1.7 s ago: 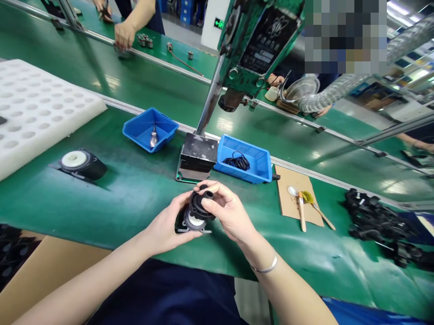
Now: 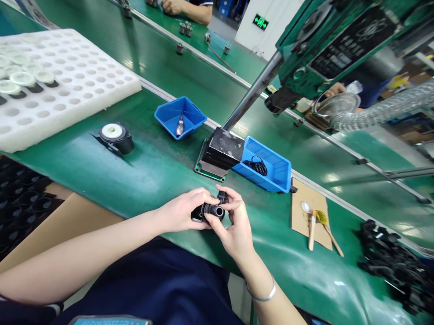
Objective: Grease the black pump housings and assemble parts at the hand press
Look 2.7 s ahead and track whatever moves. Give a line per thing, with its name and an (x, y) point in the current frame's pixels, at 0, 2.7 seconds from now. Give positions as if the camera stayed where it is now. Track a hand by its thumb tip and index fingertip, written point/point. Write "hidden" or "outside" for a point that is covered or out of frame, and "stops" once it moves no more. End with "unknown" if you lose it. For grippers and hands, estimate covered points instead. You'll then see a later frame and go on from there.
black pump housing with white rotor: (201, 213) (246, 135)
black pump cover with nozzles: (214, 209) (255, 125)
left hand: (209, 224)/(218, 204) (253, 148)/(247, 121)

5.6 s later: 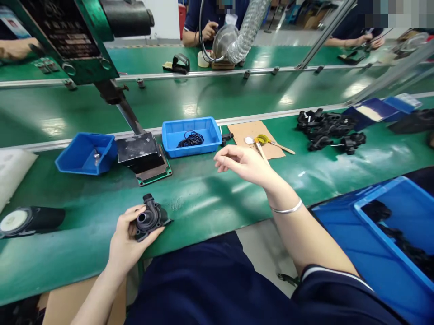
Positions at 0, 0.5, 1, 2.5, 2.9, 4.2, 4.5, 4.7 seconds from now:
black pump housing with white rotor: (154, 221) (149, 218) (144, 215) (297, 162) (389, 163) hidden hidden hidden
black pump cover with nozzles: (146, 215) (140, 214) (132, 213) (304, 158) (399, 156) hidden hidden hidden
right hand: (217, 157)/(216, 162) (228, 175)/(226, 178) (221, 177)/(219, 179) (290, 169)/(307, 152) (388, 155)/(401, 155) (277, 141)/(272, 135) (224, 145)/(225, 127) (220, 139)/(222, 127)

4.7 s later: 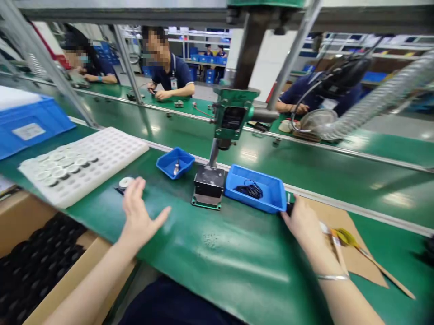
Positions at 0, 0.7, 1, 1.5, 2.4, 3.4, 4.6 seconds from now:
black pump housing with white rotor: (125, 186) (175, 217) (204, 241) (207, 244) (206, 244) (199, 245) (198, 248)
black pump cover with nozzles: (290, 208) (296, 231) (264, 232) (258, 234) (233, 225) (206, 236) (210, 242)
left hand: (167, 207)/(143, 182) (178, 233)/(178, 202) (206, 256)/(204, 229) (209, 258)/(208, 229) (207, 258)/(207, 222) (207, 257)/(208, 219) (205, 258)/(207, 233)
right hand: (282, 208)/(289, 196) (293, 236)/(296, 219) (272, 238)/(263, 220) (266, 238)/(256, 218) (238, 216)/(234, 216) (201, 243)/(205, 232) (201, 243)/(209, 238)

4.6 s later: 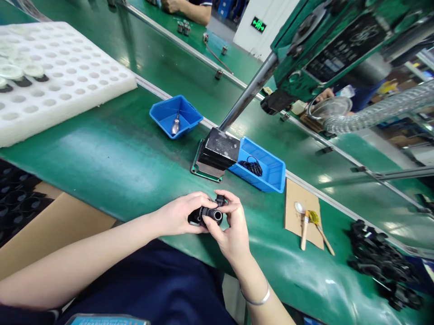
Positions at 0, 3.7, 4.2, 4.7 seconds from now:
black pump housing with white rotor: (197, 217) (262, 137) (270, 197) hidden
black pump cover with nozzles: (213, 214) (274, 123) (268, 197) hidden
hand press lever with red knob: hidden outside (430, 27) (430, 27)
left hand: (207, 229)/(215, 207) (246, 148)/(243, 120) (217, 179)/(218, 147) unknown

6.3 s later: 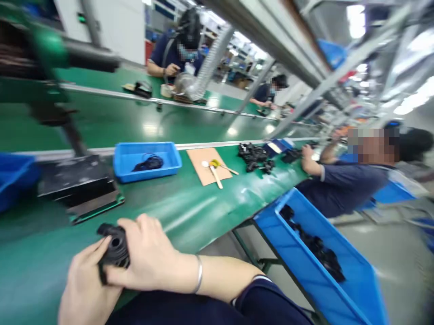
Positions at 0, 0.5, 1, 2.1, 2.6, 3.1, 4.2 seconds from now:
black pump housing with white rotor: (113, 257) (268, 180) (300, 159) hidden hidden hidden hidden
black pump cover with nozzles: (117, 245) (272, 175) (304, 155) hidden hidden hidden hidden
right hand: (102, 275)/(118, 223) (262, 177)/(269, 172) unknown

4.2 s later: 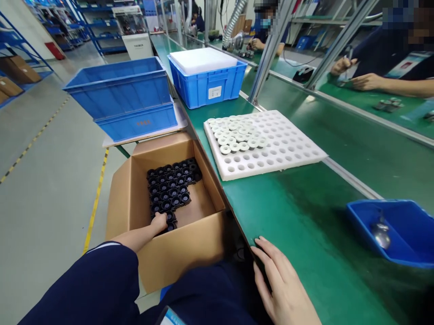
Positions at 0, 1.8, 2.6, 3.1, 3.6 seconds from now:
pair of empty black pump housings: hidden (310, 295) (339, 274) (306, 245) (288, 230)
pair of empty black pump housings: hidden (364, 293) (371, 318) outside (350, 265)
left hand: (170, 223)/(167, 219) (340, 294)/(339, 281) (326, 282)/(338, 259) (304, 227)/(304, 244) (275, 242)/(314, 233)
right hand: (257, 269)/(251, 250) outside outside/(401, 320) outside (369, 275)/(351, 251)

